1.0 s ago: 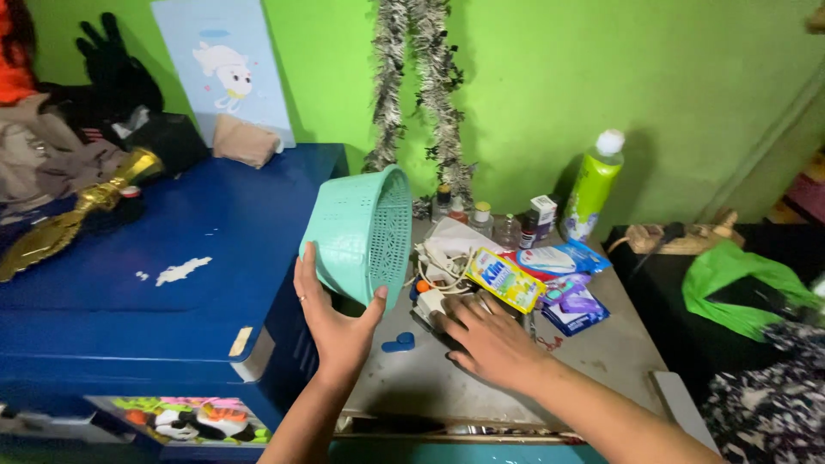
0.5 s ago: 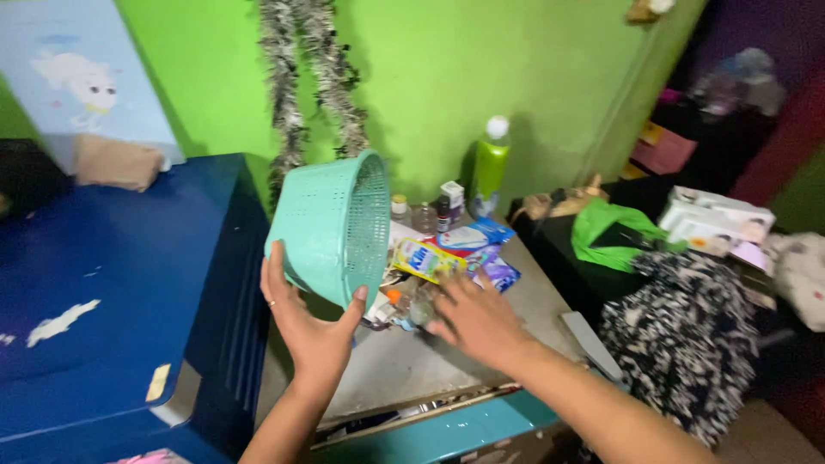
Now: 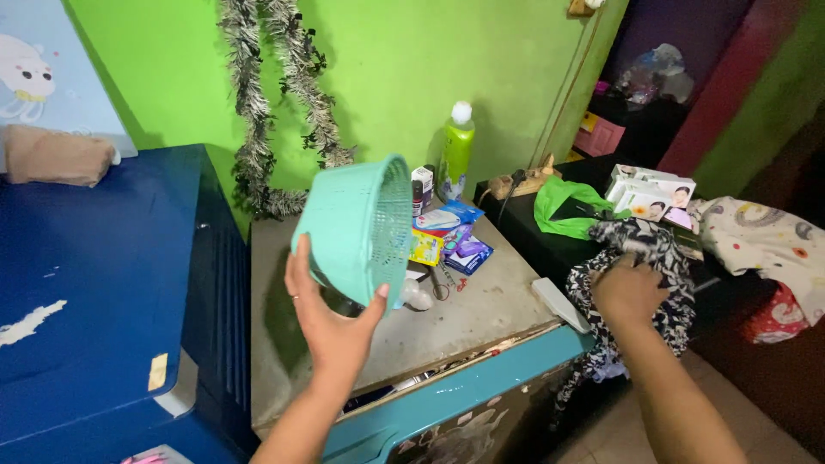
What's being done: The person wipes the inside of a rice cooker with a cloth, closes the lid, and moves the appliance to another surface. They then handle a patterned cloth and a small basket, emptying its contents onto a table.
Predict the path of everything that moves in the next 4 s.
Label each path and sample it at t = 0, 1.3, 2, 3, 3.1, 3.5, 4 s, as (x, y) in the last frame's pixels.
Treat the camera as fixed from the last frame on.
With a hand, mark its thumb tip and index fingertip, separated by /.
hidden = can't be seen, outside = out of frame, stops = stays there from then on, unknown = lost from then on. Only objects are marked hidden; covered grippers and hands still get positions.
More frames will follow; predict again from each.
mint green plastic basket: (357, 232) (465, 290) (414, 279) (277, 322) (281, 319) (295, 296) (309, 286)
black and white patterned cloth: (634, 290) (509, 257) (569, 275) (606, 248) stops
small whitish plastic-wrapped bundle: (416, 296) (416, 296) (416, 296) (416, 296) (416, 296) (413, 277) (410, 250)
left hand: (385, 294)/(300, 236) (480, 353)/(410, 292) (408, 342)/(315, 286) (318, 376)/(211, 336) (327, 378)/(222, 334) (332, 344)/(252, 305) (320, 323)/(233, 300)
right hand: (594, 271)/(628, 267) (443, 332)/(446, 310) (616, 239)/(606, 239) (491, 301)/(511, 296) (462, 305)/(461, 297) (394, 265)/(401, 270) (399, 246)/(378, 240)

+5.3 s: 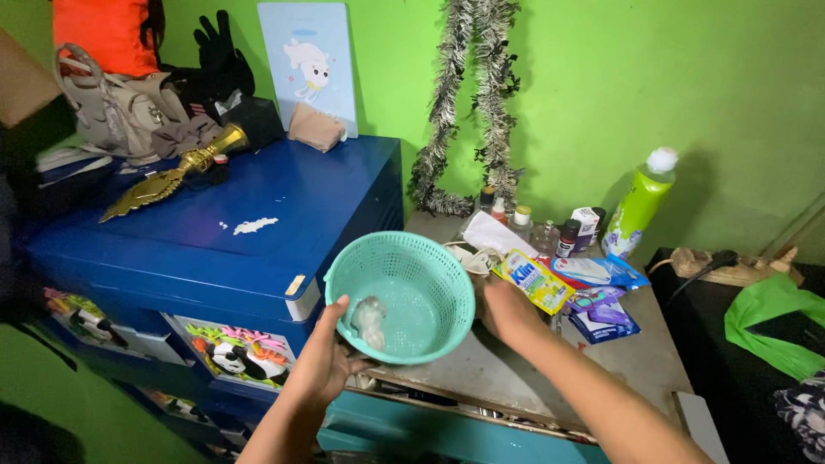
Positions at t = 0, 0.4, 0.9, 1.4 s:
mint green plastic basket: (400, 296) (425, 315) (441, 329) (450, 335)
white charger plug: hidden (477, 261) (462, 365) (462, 365)
yellow detergent sachet: (534, 281) (534, 281) (514, 273) (510, 263)
left hand: (344, 299)/(354, 293) (369, 310)/(377, 307) (384, 322)/(391, 309) (390, 326)/(399, 315)
right hand: (487, 293)/(488, 312) (494, 263)/(480, 243) (548, 301)/(530, 274) (539, 252)/(523, 235)

